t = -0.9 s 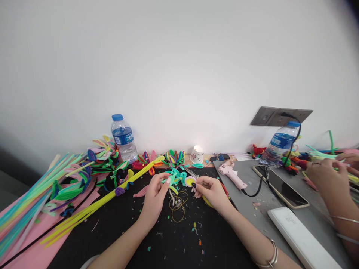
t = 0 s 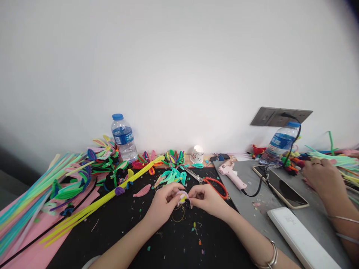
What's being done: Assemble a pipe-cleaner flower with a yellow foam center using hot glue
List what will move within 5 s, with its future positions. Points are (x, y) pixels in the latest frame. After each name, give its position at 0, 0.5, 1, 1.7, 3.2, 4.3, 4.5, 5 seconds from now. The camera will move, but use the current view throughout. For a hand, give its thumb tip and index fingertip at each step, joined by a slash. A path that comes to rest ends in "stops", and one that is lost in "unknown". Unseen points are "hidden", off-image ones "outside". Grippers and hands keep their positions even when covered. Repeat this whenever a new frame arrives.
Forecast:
left hand: (183, 195)/(185, 191) (183, 192)/(181, 188) (186, 195)/(183, 192) (184, 191)/(181, 189) (185, 194)/(182, 185) (176, 182)/(181, 180) stops
right hand: (188, 200)/(188, 204) (193, 189)/(196, 193) (195, 186)/(197, 188) (194, 184)/(197, 174) (189, 193)/(190, 193) stops

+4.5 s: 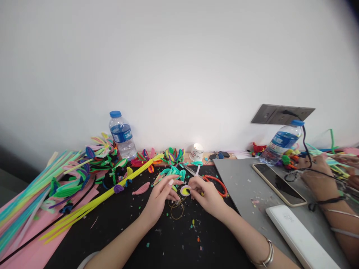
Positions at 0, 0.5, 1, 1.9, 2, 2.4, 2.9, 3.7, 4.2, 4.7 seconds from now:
left hand: (175, 180)/(179, 178) (173, 180)/(179, 178) (174, 193)/(182, 180) (174, 196)/(184, 182) stops

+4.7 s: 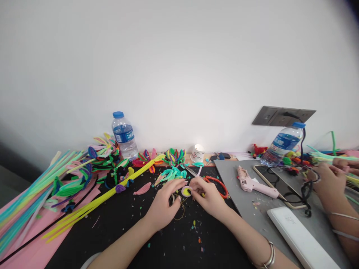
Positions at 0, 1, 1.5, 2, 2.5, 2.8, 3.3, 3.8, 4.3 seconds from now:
left hand: (177, 197)/(185, 179) (179, 198)/(184, 180) (180, 198)/(184, 178) (180, 199)/(184, 178) (180, 199)/(184, 178) (181, 199)/(185, 178) (179, 183)/(175, 173) (179, 184)/(175, 178) (170, 176)/(174, 175)

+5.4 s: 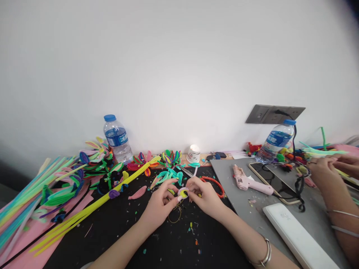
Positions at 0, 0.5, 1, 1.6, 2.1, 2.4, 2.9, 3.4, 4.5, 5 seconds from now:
yellow flower center with lilac pipe cleaner: (183, 194) (180, 198) (182, 201) (176, 191) (176, 191) (176, 191) (177, 192) stops
pink hot glue gun: (247, 182) (247, 182) (247, 182) (243, 180) (240, 176) (230, 160) (203, 180) stops
left hand: (179, 195)/(177, 182) (180, 196)/(178, 191) (183, 200)/(182, 197) (177, 188)/(174, 186) (177, 188)/(174, 187) (176, 188)/(174, 185) (178, 189)/(175, 187) (178, 189)/(175, 187) (176, 188)/(173, 186) (178, 190)/(176, 188)
right hand: (188, 191)/(188, 190) (185, 196)/(182, 192) (190, 189)/(187, 189) (248, 176)/(245, 169) (242, 180)/(244, 177) (225, 168)/(223, 163) (200, 189)/(197, 186) stops

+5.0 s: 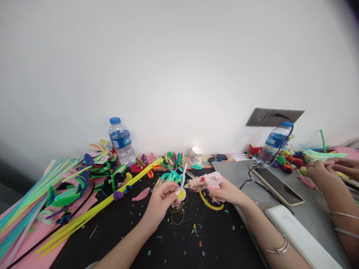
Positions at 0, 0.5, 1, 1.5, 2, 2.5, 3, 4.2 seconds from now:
right hand: (205, 191)/(198, 187) (204, 191)/(198, 188) (206, 190)/(204, 187) (207, 185)/(205, 184) (206, 191)/(206, 190) (207, 195)/(199, 190) unknown

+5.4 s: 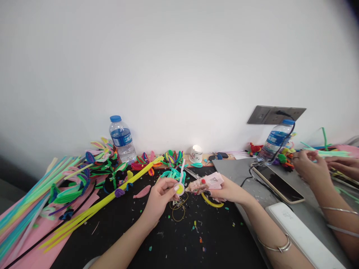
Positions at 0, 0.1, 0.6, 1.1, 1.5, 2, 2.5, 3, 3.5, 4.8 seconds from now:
yellow flower center with lilac pipe cleaner: (180, 190) (180, 190) (182, 193) (183, 193) (183, 193) (183, 193) (182, 191) (181, 191) (181, 191) (186, 200)
pink hot glue gun: (209, 181) (209, 182) (209, 180) (209, 180) (210, 177) (211, 175) (213, 176) (210, 178) (211, 176) (231, 171)
left hand: (180, 186)/(178, 185) (180, 187)/(178, 185) (184, 189)/(180, 188) (183, 189)/(181, 188) (183, 189)/(180, 189) (183, 189)/(180, 188) (182, 189)/(179, 187) (182, 188)/(180, 187) (182, 188)/(179, 187) (187, 197)/(186, 196)

